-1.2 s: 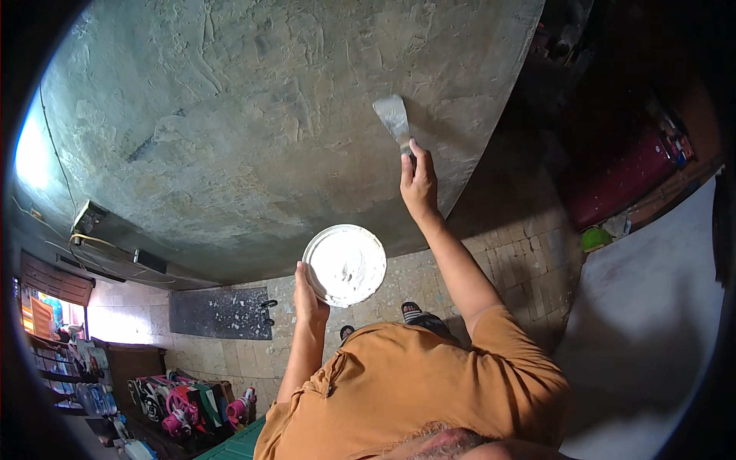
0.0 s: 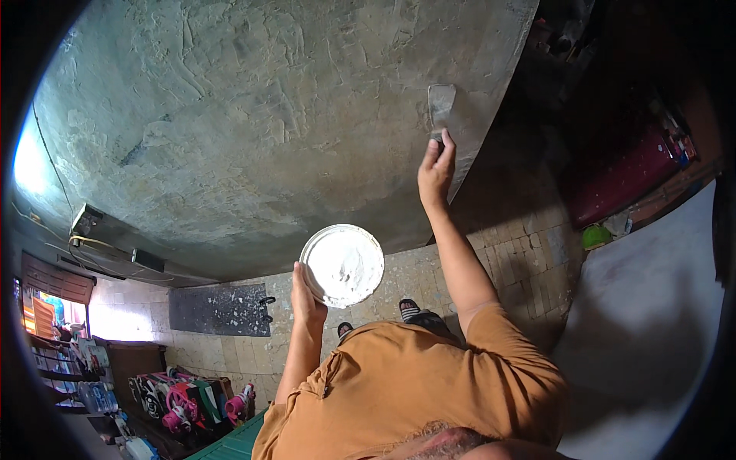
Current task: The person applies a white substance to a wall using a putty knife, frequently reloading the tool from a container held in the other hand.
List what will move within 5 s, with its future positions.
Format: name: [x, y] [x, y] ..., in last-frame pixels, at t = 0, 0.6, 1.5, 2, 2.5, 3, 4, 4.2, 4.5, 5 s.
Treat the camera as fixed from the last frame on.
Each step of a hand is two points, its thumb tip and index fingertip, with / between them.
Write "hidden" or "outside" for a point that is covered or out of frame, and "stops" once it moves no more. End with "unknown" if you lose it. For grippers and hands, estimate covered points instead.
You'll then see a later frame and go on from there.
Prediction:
round white container of putty: [342, 266] [344, 265] [335, 262] [333, 255] [341, 255] [341, 255] [341, 251] [342, 252] [336, 257] [325, 271]
metal putty knife with dark handle: [439, 118] [423, 129] [384, 131] [379, 198] [350, 259] [359, 261] [391, 221] [404, 166] [407, 146] [390, 182]
left hand: [296, 264]/[313, 258] [300, 263]/[316, 257] [290, 263]/[308, 255] [285, 257]/[306, 248] [294, 251]/[316, 246] [294, 251]/[315, 246] [294, 250]/[315, 243] [295, 250]/[316, 244] [291, 257]/[310, 250] [282, 275]/[299, 266]
right hand: [430, 142]/[440, 130] [419, 154]/[430, 140] [389, 157]/[396, 140] [398, 221]/[394, 201] [367, 265]/[357, 254] [370, 257]/[367, 248] [415, 228]/[403, 228] [418, 198]/[419, 180] [412, 177]/[421, 159] [400, 203]/[402, 191]

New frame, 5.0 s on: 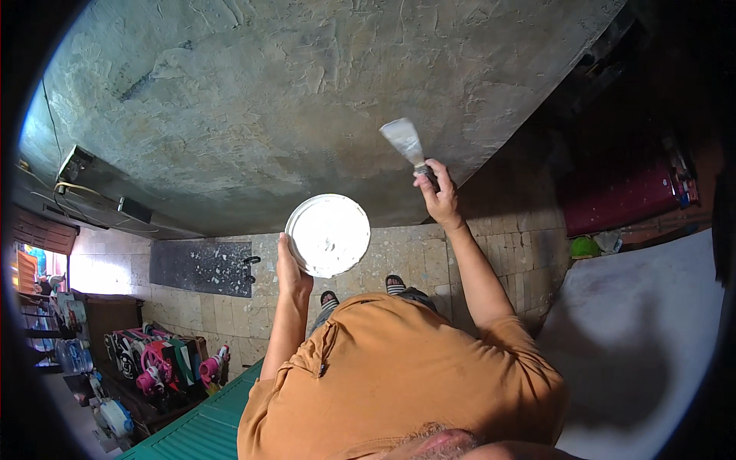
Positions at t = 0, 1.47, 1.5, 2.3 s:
round white container of putty: [328, 235] [344, 237] [346, 236] [373, 208]
metal putty knife with dark handle: [413, 153] [458, 128] [459, 131] [459, 145]
left hand: [282, 234]/[300, 227] [299, 235]/[314, 228] [301, 234]/[316, 227] [326, 205]/[340, 201]
right hand: [420, 176]/[423, 165] [457, 139]/[457, 139] [459, 143]/[458, 143] [465, 160]/[465, 160]

